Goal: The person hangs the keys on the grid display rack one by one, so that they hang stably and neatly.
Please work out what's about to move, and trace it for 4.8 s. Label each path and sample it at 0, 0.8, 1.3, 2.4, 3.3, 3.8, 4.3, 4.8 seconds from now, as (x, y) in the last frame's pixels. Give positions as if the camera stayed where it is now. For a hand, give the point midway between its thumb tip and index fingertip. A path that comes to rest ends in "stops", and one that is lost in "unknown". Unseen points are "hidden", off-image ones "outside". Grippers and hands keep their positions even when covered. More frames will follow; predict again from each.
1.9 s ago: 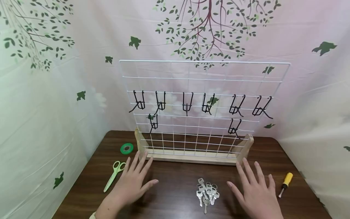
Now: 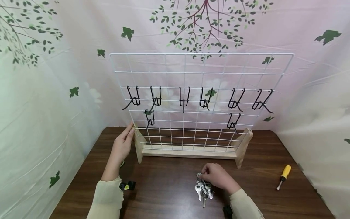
silver key on a ring: (200, 179) (199, 178) (196, 175) (174, 158) (136, 125) (130, 116) hidden hidden
right hand: (204, 179) (202, 179) (198, 174) (176, 155) (134, 117) (127, 107) (133, 109) (137, 108)

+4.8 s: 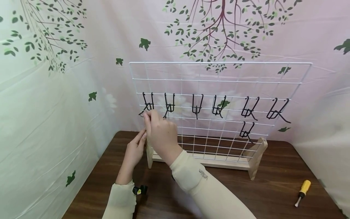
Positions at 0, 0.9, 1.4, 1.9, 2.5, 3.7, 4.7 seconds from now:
silver key on a ring: hidden hidden (210, 195) (210, 195) (210, 195) (207, 192) (186, 174)
right hand: (147, 116) (180, 135) (213, 151) (230, 180) (215, 197) (211, 195) (182, 170)

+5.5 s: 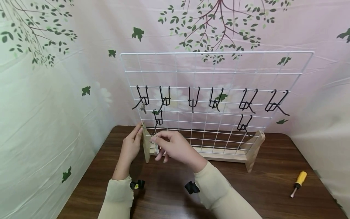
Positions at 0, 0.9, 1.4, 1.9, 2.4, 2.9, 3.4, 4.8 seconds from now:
silver key on a ring: (156, 148) (156, 139) (157, 130) stops
right hand: (152, 142) (155, 135) (164, 131) (199, 142) (209, 174) (207, 193) (207, 196) (205, 198)

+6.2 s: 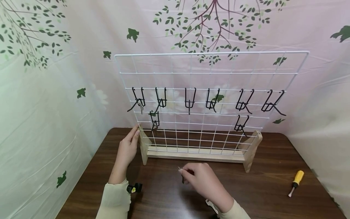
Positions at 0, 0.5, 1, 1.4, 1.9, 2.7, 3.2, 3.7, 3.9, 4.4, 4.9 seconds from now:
silver key on a ring: (183, 178) (169, 156) (161, 136) (158, 127) (163, 121) (162, 109) stops
right hand: (182, 177) (166, 153) (160, 133) (156, 123) (159, 115) (170, 115) (189, 135) (211, 153) (216, 158) (225, 179) (224, 188)

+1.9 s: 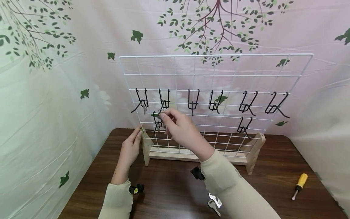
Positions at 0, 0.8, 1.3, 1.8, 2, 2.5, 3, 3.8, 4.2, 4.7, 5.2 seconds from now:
silver key on a ring: (165, 123) (165, 110) stops
silver key on a ring: hidden hidden hidden (222, 190) (222, 190) (222, 190) (222, 190) (219, 191) (219, 190) (220, 188) (219, 178)
right hand: (161, 117) (173, 118) (192, 137) (213, 156) (218, 162) (228, 183) (226, 193) (224, 194) (224, 192) (223, 189) (220, 178)

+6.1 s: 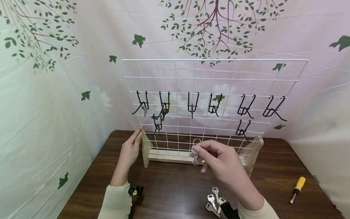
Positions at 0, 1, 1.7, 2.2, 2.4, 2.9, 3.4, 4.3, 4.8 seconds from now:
silver key on a ring: (195, 155) (189, 132) (191, 123) (192, 118) stops
right hand: (196, 152) (190, 127) (192, 121) (194, 122) (200, 126) (219, 150) (223, 172) (220, 193) (219, 195)

